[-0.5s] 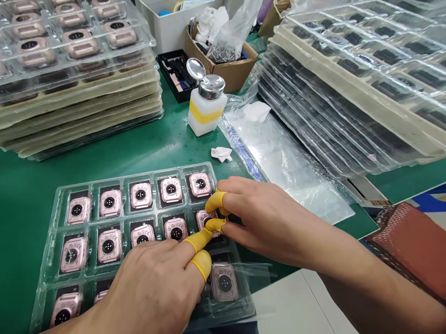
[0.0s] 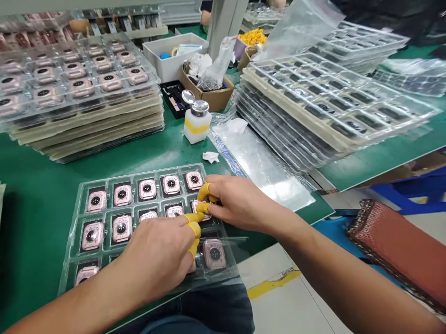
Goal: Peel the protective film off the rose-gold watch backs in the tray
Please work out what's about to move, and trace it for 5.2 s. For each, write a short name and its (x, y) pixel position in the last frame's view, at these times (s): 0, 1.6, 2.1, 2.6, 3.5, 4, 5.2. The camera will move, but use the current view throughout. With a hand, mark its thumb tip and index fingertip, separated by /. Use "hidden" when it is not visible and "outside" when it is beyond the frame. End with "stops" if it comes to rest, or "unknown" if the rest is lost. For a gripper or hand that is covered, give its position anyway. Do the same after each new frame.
left hand: (184, 243)/(183, 253) outside unknown

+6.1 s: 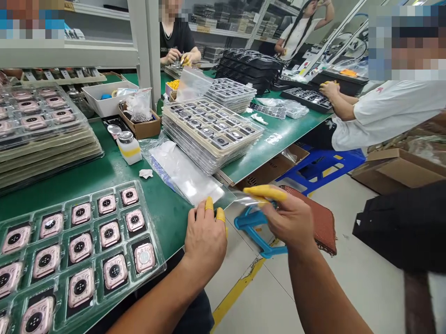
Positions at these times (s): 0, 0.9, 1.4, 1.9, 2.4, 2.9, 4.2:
clear plastic film strip: (233, 198) (337, 253) (260, 235) (274, 262) outside (156, 318) (108, 332)
left hand: (222, 224)/(219, 214) (218, 205)/(208, 197) (197, 180)/(188, 177) (191, 188)/(183, 181) outside outside/(142, 325) outside
right hand: (257, 200)/(252, 191) (345, 275)/(345, 266) (274, 243)/(265, 236) (296, 279)/(281, 258) outside (228, 317)/(211, 289) outside

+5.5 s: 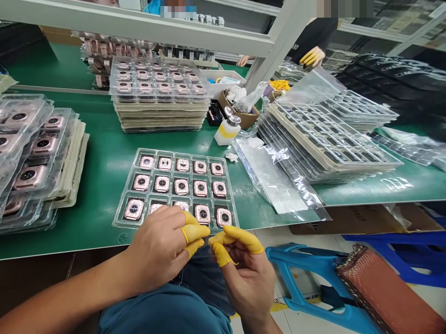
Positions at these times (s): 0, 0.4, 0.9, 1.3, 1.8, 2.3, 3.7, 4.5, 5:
clear plastic film strip: (208, 238) (201, 236) (195, 235) (193, 234) (194, 234) (198, 236) (227, 186) stops
left hand: (196, 238)/(207, 234) (187, 241)/(200, 242) (181, 237)/(190, 238) (177, 236)/(188, 223) (175, 236)/(192, 234) (183, 233)/(189, 239) (214, 186)/(220, 190) (218, 177)/(221, 186) (216, 178)/(221, 186)
right hand: (217, 246)/(225, 231) (207, 248)/(211, 231) (203, 250)/(205, 235) (209, 243)/(212, 230) (206, 240)/(202, 233) (206, 240)/(203, 237) (226, 153)/(228, 151) (228, 160)/(226, 159) (228, 159)/(226, 158)

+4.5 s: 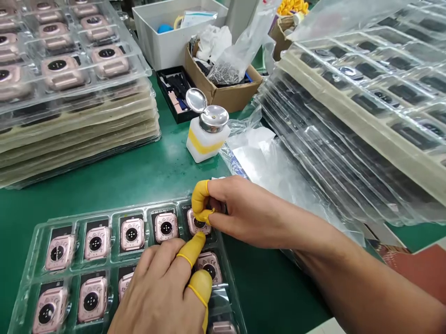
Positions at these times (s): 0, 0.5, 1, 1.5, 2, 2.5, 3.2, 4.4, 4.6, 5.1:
clear plastic film strip: (211, 293) (212, 292) (210, 289) (206, 284) (202, 314) outside outside (156, 292) (152, 298) (156, 286)
left hand: (191, 279)/(203, 285) (188, 278)/(202, 285) (189, 274)/(199, 277) (197, 272)/(202, 269) (173, 301)/(191, 313) (145, 325)/(161, 308) outside (125, 302)/(129, 311) (127, 290)/(132, 299) (125, 285)/(133, 295)
right hand: (208, 215)/(203, 221) (208, 212)/(203, 219) (207, 206)/(206, 211) (204, 215)/(215, 221) (208, 201)/(202, 213) (191, 305)/(185, 326) outside (169, 244)/(160, 254) (175, 226)/(164, 232) (177, 223)/(165, 230)

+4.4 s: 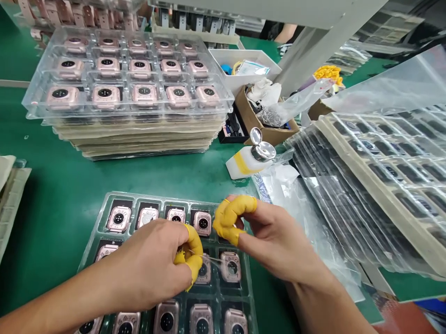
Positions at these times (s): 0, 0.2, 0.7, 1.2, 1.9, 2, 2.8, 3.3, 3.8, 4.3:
clear plastic film strip: (208, 263) (202, 266) (201, 260) (203, 260) (202, 262) (201, 261) (202, 268) (199, 271) (196, 278) (205, 284)
left hand: (180, 264)/(187, 270) (179, 257)/(187, 263) (175, 254)/(184, 261) (180, 251)/(187, 261) (180, 252)/(182, 262) (177, 255)/(178, 261) (176, 261)/(177, 272) (175, 262)/(175, 273) (171, 266)/(169, 276) (184, 279)/(187, 288)
right hand: (225, 230)/(225, 233) (219, 221)/(213, 222) (216, 219)/(207, 222) (216, 219)/(208, 222) (211, 217)/(209, 218) (209, 220)/(205, 219) (209, 219)/(207, 221) (210, 222)/(207, 222) (209, 221)/(206, 221) (217, 279)/(207, 269)

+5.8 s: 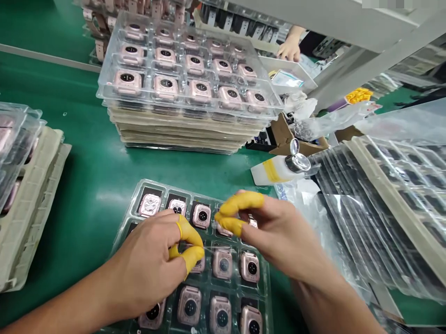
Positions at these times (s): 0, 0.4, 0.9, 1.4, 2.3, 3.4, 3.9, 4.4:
clear tray of rose-gold watch backs: (194, 260) (194, 260) (194, 260) (194, 260) (194, 260) (190, 249) (216, 285) (216, 285)
right hand: (223, 223)/(222, 224) (212, 210)/(207, 212) (215, 213)/(207, 214) (215, 212)/(208, 215) (213, 209)/(208, 214) (291, 330)/(276, 298) unknown

